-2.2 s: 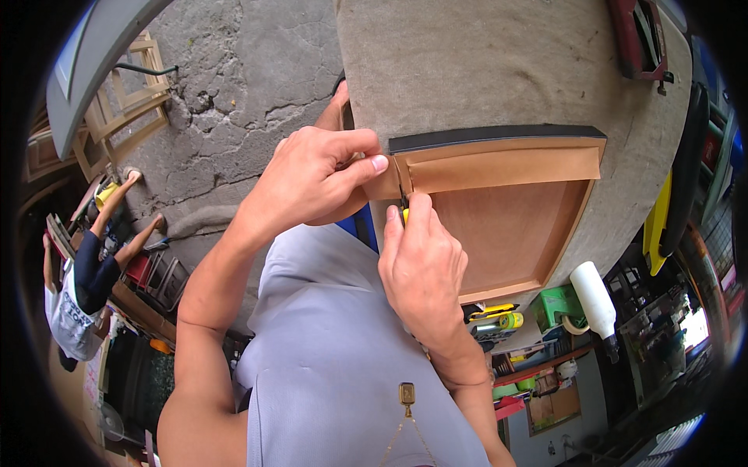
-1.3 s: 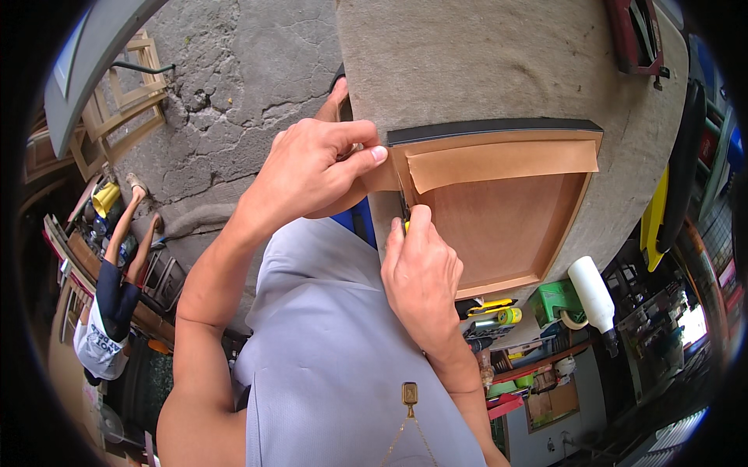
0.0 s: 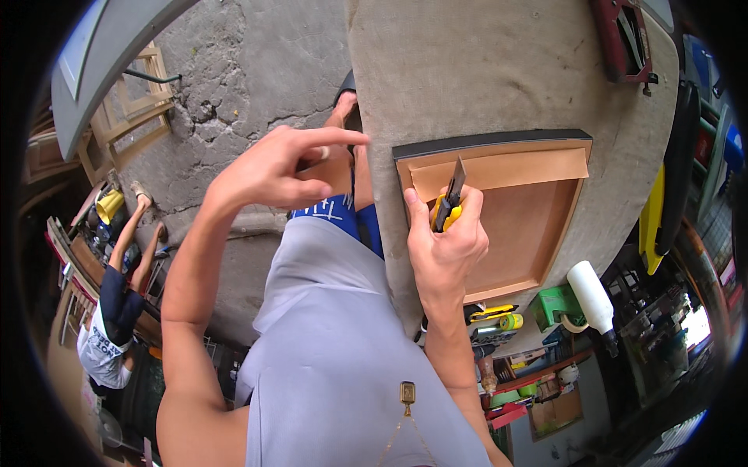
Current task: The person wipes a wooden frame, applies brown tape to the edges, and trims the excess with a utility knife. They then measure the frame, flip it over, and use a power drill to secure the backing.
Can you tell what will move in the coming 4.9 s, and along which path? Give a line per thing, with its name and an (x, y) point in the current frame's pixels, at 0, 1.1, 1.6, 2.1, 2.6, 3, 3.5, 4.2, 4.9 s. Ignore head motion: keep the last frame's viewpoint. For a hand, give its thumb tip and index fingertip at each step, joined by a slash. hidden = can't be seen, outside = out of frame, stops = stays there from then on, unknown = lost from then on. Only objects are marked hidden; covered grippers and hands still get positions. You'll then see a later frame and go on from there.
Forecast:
wooden picture frame with black edges: (496, 216) (510, 239) (486, 200) (490, 199) (490, 196) (487, 197) (492, 218) (485, 213) (486, 222)
yellow utility knife: (449, 204) (421, 297) (462, 251) (467, 249) (464, 250) (464, 250) (460, 264) stops
roll of brown tape: (313, 155) (466, 29) stops
left hand: (324, 191)/(361, 139) (417, 139)/(414, 132) (519, 117)/(527, 101) (522, 105)/(513, 93) (433, 132)/(441, 108) (406, 119)/(421, 87) (508, 116)/(546, 97) (472, 124)/(547, 108) (479, 116)/(549, 92)
right hand: (411, 195)/(445, 196) (418, 300)/(431, 283) (452, 251)/(447, 250) (453, 246)/(452, 246) (457, 247)/(460, 244) (453, 248)/(462, 243) (448, 262)/(453, 260) (442, 259)/(450, 257) (442, 264)/(450, 259)

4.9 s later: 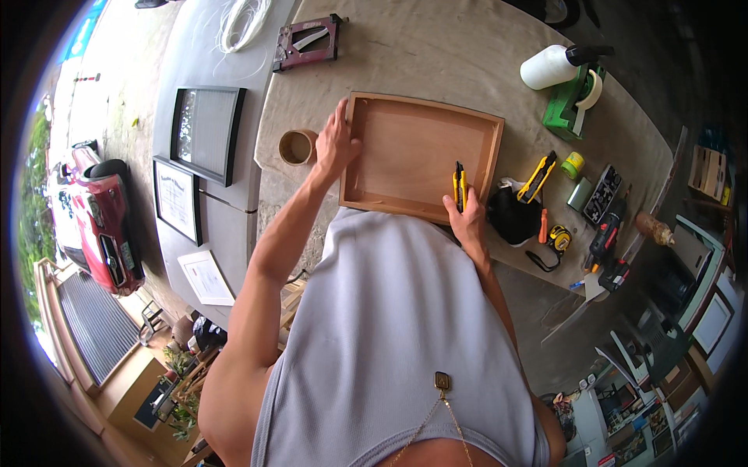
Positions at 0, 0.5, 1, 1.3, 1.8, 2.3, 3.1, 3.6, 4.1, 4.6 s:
left hand: (355, 140)/(343, 99) (358, 108)/(359, 78) (346, 188)/(348, 154) (351, 200)/(364, 194) (347, 196)/(352, 194) (354, 197)/(349, 189) (349, 198)/(344, 193) (352, 195)/(346, 188) (353, 197)/(348, 191) (360, 194)/(349, 189)

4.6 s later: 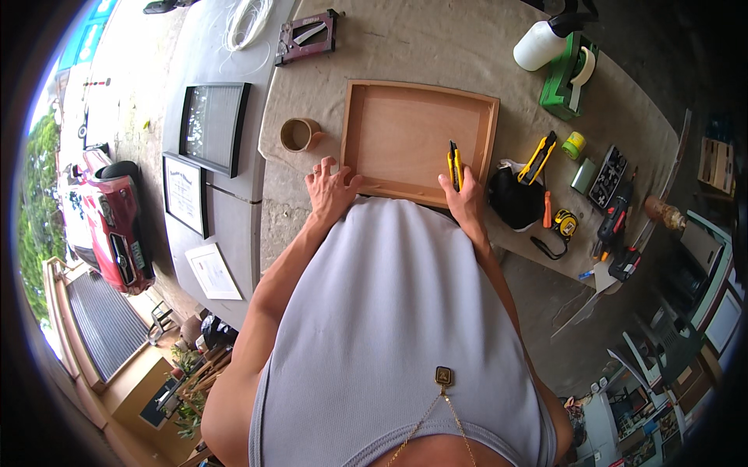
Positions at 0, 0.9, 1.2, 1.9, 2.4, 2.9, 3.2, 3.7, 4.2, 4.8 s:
yellow utility knife: (455, 166) (530, 134) (530, 122) stops
black and white cloth: (515, 197) (515, 197) (515, 197) (509, 202) (421, 128) (373, 103) (373, 112) (372, 175) (398, 186) (573, 175)
left hand: (360, 180)/(350, 176) (355, 193)/(350, 176) (379, 156)/(360, 123) (399, 114)/(369, 91) (351, 162)/(345, 146) (358, 159)/(355, 142) (369, 154)/(368, 143) (375, 152)/(377, 140) (357, 156)/(357, 140) (315, 140)/(287, 112)
right hand: (442, 176)/(454, 171) (517, 146)/(537, 136) (528, 166)/(536, 163) (518, 195)/(524, 198) (439, 134)/(442, 121) (369, 105)/(372, 94) (376, 116)/(380, 109) (378, 172)/(382, 165) (400, 187)/(398, 182) (546, 174)/(569, 168)

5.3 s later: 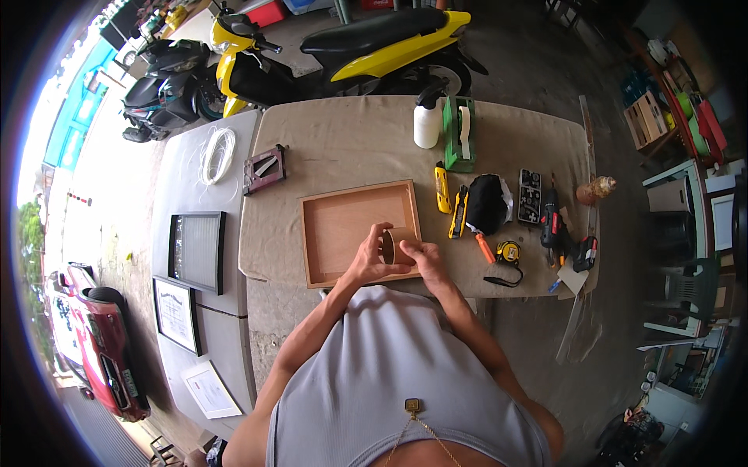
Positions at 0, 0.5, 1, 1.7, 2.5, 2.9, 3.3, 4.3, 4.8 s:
roll of brown tape: (397, 245) (377, 250) (372, 252) (370, 247) (454, 207) (456, 201) stops
black and white cloth: (487, 203) (488, 200) (469, 208) (460, 235) stops
metallic green vape: (505, 206) (505, 206) (505, 206) (504, 202) (503, 197) (557, 192) (565, 328) outside outside
small yellow-green jar: (485, 186) (485, 186) (485, 186) (495, 167) stops
left hand: (405, 269)/(389, 227) (386, 271)/(366, 234) (382, 272)/(361, 238) (378, 270)/(358, 234) (447, 229)/(455, 186) (450, 246)/(444, 200) (455, 245)/(442, 193) (401, 276)/(399, 273) (394, 278)/(397, 272)
right hand: (404, 241)/(395, 249) (484, 208)/(490, 209) (462, 211)/(473, 215) (483, 170)/(501, 162) (495, 205)/(510, 197) (552, 204)/(562, 186) (556, 374)/(611, 378) outside (392, 443)/outside

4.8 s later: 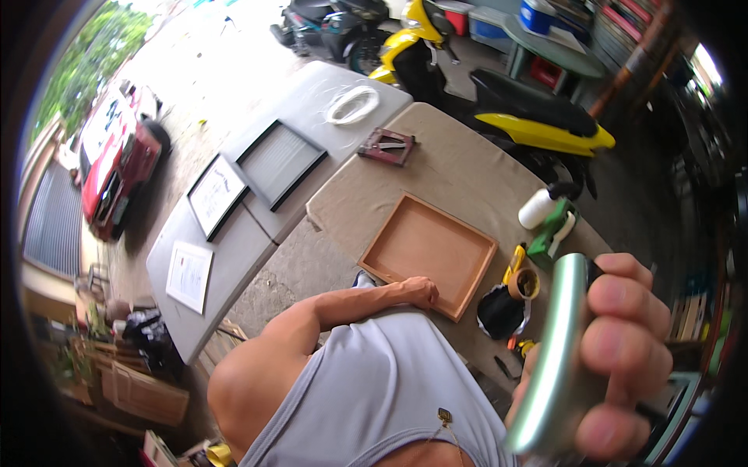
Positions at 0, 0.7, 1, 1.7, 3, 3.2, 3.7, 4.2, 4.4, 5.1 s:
wooden picture frame with black edges: (428, 253) (428, 253) (428, 253) (433, 255) (436, 239) (462, 211) (477, 192) stops
metallic green vape: (555, 356) (548, 322) (544, 322) stops
left hand: (426, 307)/(431, 304) (384, 277)/(388, 274) (381, 279)/(386, 275) (370, 282)/(377, 267) (373, 242)/(372, 228) (412, 174)/(406, 171) (436, 141)/(438, 140) (445, 133)/(446, 136) stops
right hand: (532, 402)/(599, 424) (550, 314)/(554, 314) (544, 322)/(553, 322) (455, 323)/(464, 315) (476, 303)/(487, 294) (520, 242)/(527, 237) (548, 205)/(545, 198) (554, 194)/(551, 191) stops

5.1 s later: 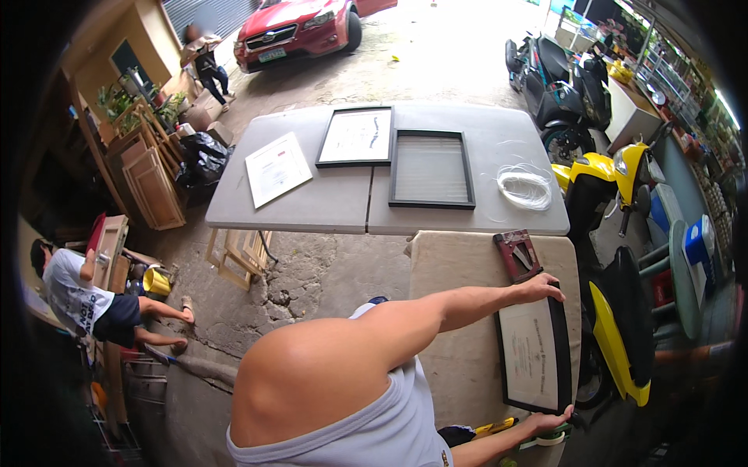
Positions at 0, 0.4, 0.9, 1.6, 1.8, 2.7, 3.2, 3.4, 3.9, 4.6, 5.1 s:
wooden picture frame with black edges: (534, 353) (539, 350) (537, 352) (535, 354) (534, 359) (491, 376) (479, 368) (480, 358) stops
orange-handled screwdriver: (434, 466) (434, 466) (434, 466) (434, 466) (434, 466) (434, 466) (434, 466) (434, 466) (441, 463) outside outside
left hand: (562, 297)/(561, 296) (551, 292)/(559, 296) (565, 283)/(561, 286) (561, 286)/(555, 290) (557, 293)/(549, 294) (414, 398)/(428, 380) (454, 316)/(457, 308) (442, 312)/(443, 305) (434, 307)/(439, 301) (434, 313)/(435, 306) (442, 316)/(434, 305)
right hand: (571, 408)/(572, 401) (568, 406)/(570, 396) (575, 397)/(576, 391) (570, 402)/(568, 400) (565, 406)/(559, 408) (486, 389)/(492, 391) (469, 397)/(469, 402) (471, 393)/(477, 399) (431, 460)/(437, 461) outside outside

